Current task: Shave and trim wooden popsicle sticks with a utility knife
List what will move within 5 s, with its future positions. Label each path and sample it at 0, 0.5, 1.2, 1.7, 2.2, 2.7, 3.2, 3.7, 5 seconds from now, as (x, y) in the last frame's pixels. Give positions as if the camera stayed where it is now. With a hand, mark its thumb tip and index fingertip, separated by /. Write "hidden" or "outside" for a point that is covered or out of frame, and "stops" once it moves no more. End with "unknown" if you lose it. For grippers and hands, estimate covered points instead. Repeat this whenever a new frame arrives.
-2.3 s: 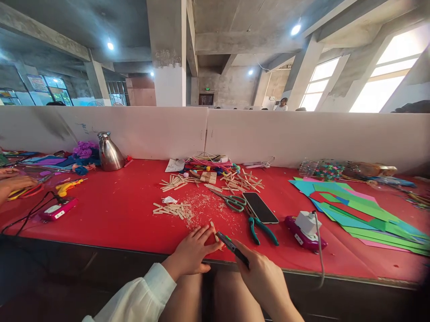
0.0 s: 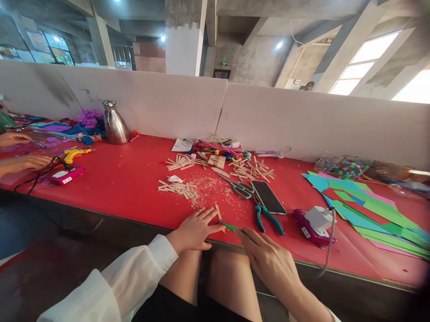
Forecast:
right hand: (251, 240)/(237, 232) (251, 239)/(237, 231) (246, 242)/(233, 228) (249, 252)/(231, 232) (247, 235)/(237, 223) (246, 240)/(235, 225) (247, 230)/(235, 221) (245, 240)/(234, 227) (245, 242)/(236, 227)

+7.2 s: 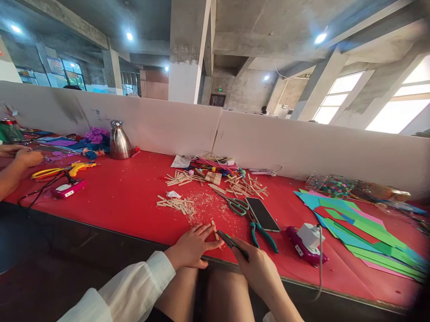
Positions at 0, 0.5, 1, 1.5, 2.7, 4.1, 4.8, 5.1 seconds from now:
green and black utility knife: (232, 244) (234, 250) (244, 249) (241, 219) (220, 179) (225, 184) (218, 194) (217, 198)
wooden popsicle stick: (215, 232) (215, 232) (215, 236) (216, 213) (212, 185) (208, 181) (206, 183) (206, 190)
right hand: (237, 248)/(228, 241) (241, 247)/(233, 243) (248, 255)/(245, 245) (242, 224)/(242, 217) (214, 184)/(217, 185) (222, 188)/(222, 186) (221, 197)/(217, 189) (220, 201)/(216, 194)

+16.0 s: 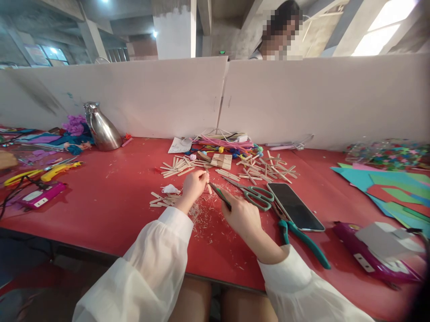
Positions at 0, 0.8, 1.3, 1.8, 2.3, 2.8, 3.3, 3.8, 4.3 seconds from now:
wooden popsicle stick: (208, 186) (213, 176) (215, 171) (215, 171) (215, 172) (215, 173) (215, 173) (214, 178) (214, 172)
left hand: (207, 174)/(208, 183) (211, 183)/(218, 172) (212, 180)/(217, 178) (209, 179)/(216, 182) (209, 179)/(213, 174) (209, 180)/(214, 176) (207, 180)/(214, 178) (205, 182)/(214, 183) (207, 179)/(212, 185)

